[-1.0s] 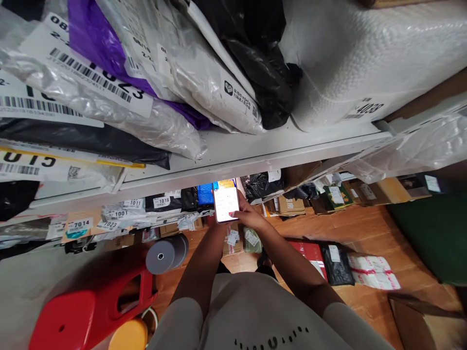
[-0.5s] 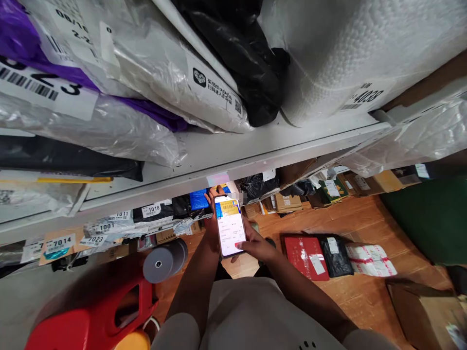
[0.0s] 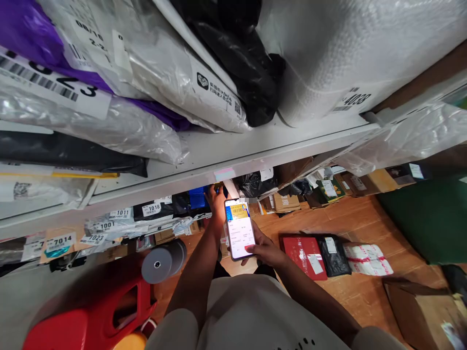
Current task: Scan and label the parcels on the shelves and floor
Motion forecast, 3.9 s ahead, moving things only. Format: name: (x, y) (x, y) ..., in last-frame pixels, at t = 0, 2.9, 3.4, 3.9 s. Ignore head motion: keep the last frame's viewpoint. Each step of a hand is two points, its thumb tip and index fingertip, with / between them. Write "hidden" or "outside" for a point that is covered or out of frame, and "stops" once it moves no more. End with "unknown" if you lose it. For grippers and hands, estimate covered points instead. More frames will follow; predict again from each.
smartphone with lit screen: (240, 228) (209, 197) (214, 198) (257, 204)
right hand: (246, 252)/(243, 217) (217, 186)/(213, 187) (215, 207)/(217, 187) (256, 223)/(260, 193)

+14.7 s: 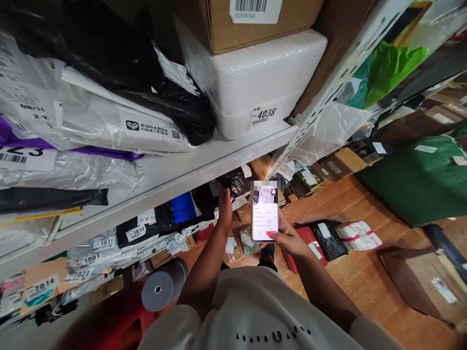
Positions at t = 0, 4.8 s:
smartphone with lit screen: (265, 211) (263, 200)
left hand: (225, 188)/(224, 183) (249, 187)/(254, 175)
right hand: (268, 235)/(269, 203) (268, 223)/(268, 191)

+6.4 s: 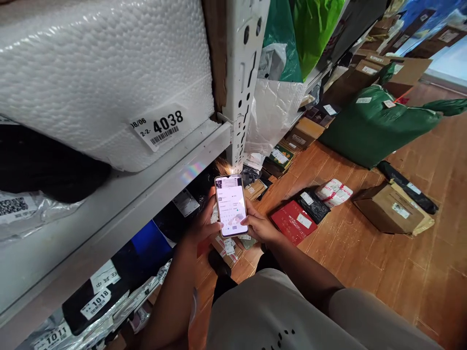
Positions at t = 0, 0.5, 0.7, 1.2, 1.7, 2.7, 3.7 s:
right hand: (243, 225)/(235, 195) (240, 224)/(234, 193) (240, 226)/(233, 194) (237, 225)/(233, 197) (234, 220)/(233, 196) (233, 222)/(231, 197) (234, 218)/(231, 196)

